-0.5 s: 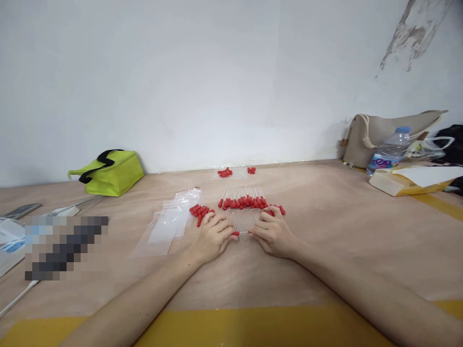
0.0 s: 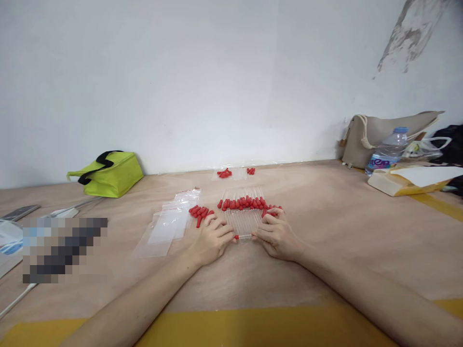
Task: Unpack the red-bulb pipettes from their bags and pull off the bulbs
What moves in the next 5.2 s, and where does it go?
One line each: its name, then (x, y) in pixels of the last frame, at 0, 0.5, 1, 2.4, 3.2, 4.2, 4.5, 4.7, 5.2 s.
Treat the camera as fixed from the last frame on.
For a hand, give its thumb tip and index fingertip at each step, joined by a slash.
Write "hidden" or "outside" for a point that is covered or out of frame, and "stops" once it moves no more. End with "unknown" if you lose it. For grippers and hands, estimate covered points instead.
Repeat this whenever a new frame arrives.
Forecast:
red rubber bulb: (236, 237) (196, 200) (191, 207) hidden hidden hidden hidden hidden hidden
clear glass pipette tube: (247, 236) (255, 213) (250, 224) hidden hidden hidden hidden hidden hidden
red rubber bulb: hidden (220, 204) (220, 204) (220, 202) (234, 233) (222, 233) (193, 200) (190, 200) hidden
clear glass pipette tube: hidden (224, 194) (224, 194) (226, 194) (245, 233) (250, 236) (253, 218) (248, 213) (245, 223)
left hand: (234, 235)/(231, 239) (197, 204)/(200, 197) (200, 205)/(197, 202) (217, 205)/(217, 207) (234, 234)/(232, 234) (220, 232)/(221, 232) (190, 204)/(194, 201) (188, 201)/(190, 197) (205, 210)/(202, 211)
right hand: (256, 236)/(255, 238) (261, 216)/(257, 214) (249, 228)/(251, 220) (262, 213)/(266, 199) (250, 234)/(250, 234) (262, 233)/(262, 236) (262, 220)/(258, 220) (257, 215)/(252, 216) (241, 230)/(246, 225)

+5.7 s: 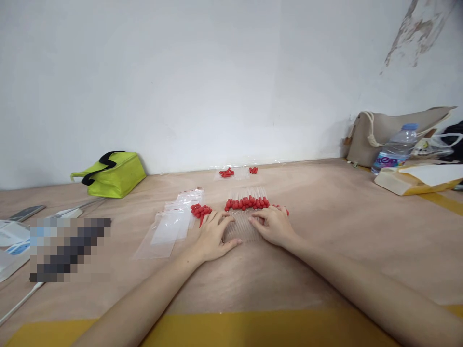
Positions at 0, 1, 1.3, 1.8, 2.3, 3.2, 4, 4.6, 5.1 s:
red rubber bulb: hidden (223, 203) (236, 228) (240, 236) (240, 243) (194, 205) hidden hidden hidden
clear glass pipette tube: hidden (229, 193) (251, 227) (250, 236) (251, 242) (257, 216) hidden hidden hidden
red rubber bulb: hidden hidden hidden hidden hidden hidden (227, 207) (224, 201) (238, 228)
clear glass pipette tube: hidden hidden hidden hidden hidden hidden hidden (232, 192) (254, 226)
left hand: (241, 241)/(237, 222) (223, 207)/(219, 211) (229, 231)/(227, 230) (240, 239)/(239, 240) (234, 242)/(233, 247) (196, 204)/(196, 203) (216, 210)/(217, 211) (223, 204)/(219, 207) (232, 231)/(233, 228)
right hand: (252, 218)/(253, 221) (261, 212)/(261, 206) (250, 230)/(246, 217) (252, 238)/(249, 237) (259, 238)/(258, 240) (261, 216)/(257, 216) (256, 221)/(256, 221) (270, 211)/(266, 211) (257, 229)/(251, 220)

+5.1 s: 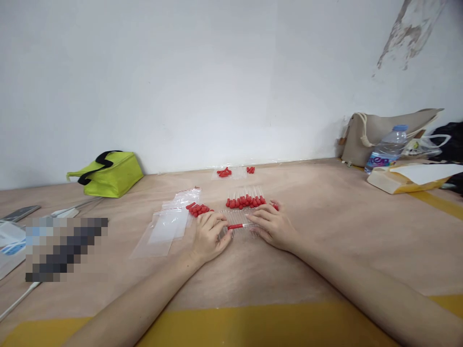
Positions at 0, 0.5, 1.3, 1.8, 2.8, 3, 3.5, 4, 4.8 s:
red rubber bulb: (235, 227) (237, 235) (185, 196) (194, 199) hidden hidden hidden hidden hidden
clear glass pipette tube: (250, 225) (248, 235) (250, 211) (246, 219) hidden hidden hidden hidden hidden
red rubber bulb: hidden hidden hidden hidden (233, 205) (242, 201) (228, 212) (236, 226) (236, 237)
clear glass pipette tube: hidden hidden hidden hidden hidden hidden (244, 203) (249, 226) (246, 237)
left hand: (230, 230)/(230, 226) (237, 236)/(234, 236) (185, 201)/(184, 194) (194, 203)/(192, 202) (238, 209)/(236, 205) (247, 203)/(247, 199) (224, 217)/(230, 212) (232, 232)/(239, 225) (234, 236)/(233, 240)
right hand: (253, 227)/(248, 218) (251, 234)/(250, 236) (257, 214)/(251, 213) (242, 223)/(246, 221) (271, 210)/(270, 215) (270, 211)/(270, 215) (268, 215)/(264, 204) (252, 228)/(247, 225) (254, 235)/(253, 236)

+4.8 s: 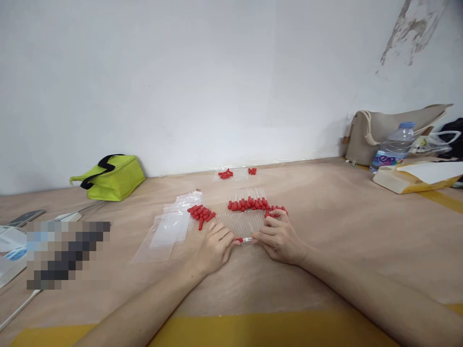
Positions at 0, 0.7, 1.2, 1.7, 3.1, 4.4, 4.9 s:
red rubber bulb: (239, 240) (196, 203) (199, 205) (196, 208) hidden hidden hidden
clear glass pipette tube: (249, 240) (258, 214) (256, 224) hidden hidden hidden hidden
red rubber bulb: hidden hidden hidden hidden (234, 228) (184, 199) (192, 205)
clear glass pipette tube: hidden hidden hidden hidden (250, 226) (264, 215) (261, 223)
left hand: (236, 240)/(235, 243) (194, 205)/(194, 200) (198, 205)/(198, 205) (194, 202)/(196, 204) (229, 233)/(229, 231) (184, 203)/(184, 196) (191, 201)/(190, 203)
right hand: (257, 238)/(256, 239) (266, 217)/(260, 216) (257, 225)/(260, 225) (256, 225)/(259, 219) (256, 227)/(249, 216) (269, 216)/(265, 216) (257, 227)/(259, 220)

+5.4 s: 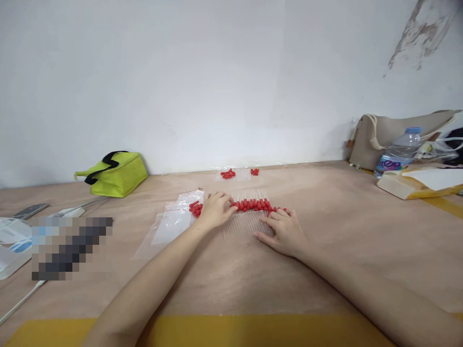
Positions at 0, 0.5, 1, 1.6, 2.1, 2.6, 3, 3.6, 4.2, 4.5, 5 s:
red rubber bulb: (234, 204) (227, 199) (237, 231) (239, 239) (208, 208) (192, 196) (194, 204) hidden hidden hidden hidden
clear glass pipette tube: hidden (238, 193) (252, 230) (249, 239) (262, 216) (257, 221) hidden hidden hidden hidden hidden
red rubber bulb: hidden hidden hidden hidden hidden hidden hidden (236, 205) (233, 225) (240, 233) (239, 243)
clear glass pipette tube: hidden hidden hidden hidden hidden hidden hidden hidden (248, 218) (254, 232) (251, 243)
left hand: (235, 207)/(232, 204) (229, 202)/(228, 194) (231, 233)/(234, 224) (238, 242)/(239, 244) (205, 213)/(210, 206) (192, 197)/(189, 195) (194, 197)/(191, 195) (243, 208)/(237, 206) (228, 229)/(229, 225) (234, 237)/(235, 233) (243, 245)/(238, 248)
right hand: (258, 233)/(261, 223) (268, 218)/(266, 216) (257, 233)/(251, 227) (256, 240)/(257, 241) (267, 218)/(264, 218) (259, 222)/(256, 219) (247, 242)/(251, 222) (266, 218)/(266, 213) (260, 230)/(256, 211) (259, 233)/(254, 229) (256, 242)/(257, 243)

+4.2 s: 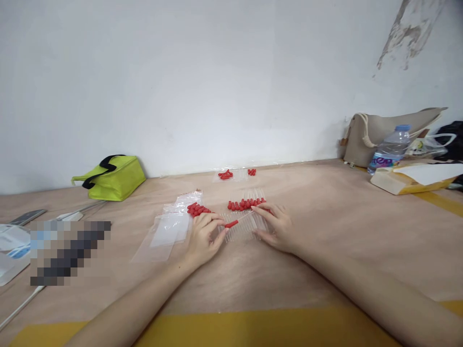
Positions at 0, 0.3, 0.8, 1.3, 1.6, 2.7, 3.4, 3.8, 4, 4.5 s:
red rubber bulb: (231, 225) (237, 233) (237, 242) (203, 206) (193, 202) hidden hidden hidden hidden hidden
clear glass pipette tube: (245, 217) (252, 231) (248, 242) (257, 210) (257, 214) hidden hidden hidden hidden hidden
red rubber bulb: hidden hidden hidden hidden hidden (234, 206) (232, 212) (234, 227) (236, 231) (238, 236)
clear glass pipette tube: hidden hidden hidden hidden hidden hidden (244, 204) (249, 227) (249, 230) (248, 236)
left hand: (226, 228)/(226, 225) (231, 236)/(233, 233) (241, 244)/(236, 247) (201, 211)/(206, 206) (193, 205)/(190, 203) (238, 208)/(234, 208) (229, 215)/(229, 215) (230, 231)/(230, 230) (237, 235)/(237, 229) (239, 238)/(237, 239)
right hand: (257, 229)/(253, 210) (256, 232)/(251, 228) (253, 240)/(254, 242) (266, 215)/(260, 212) (264, 217)/(255, 212) (263, 213)/(262, 212) (263, 216)/(264, 198) (255, 232)/(248, 220) (254, 232)/(247, 227) (256, 236)/(250, 236)

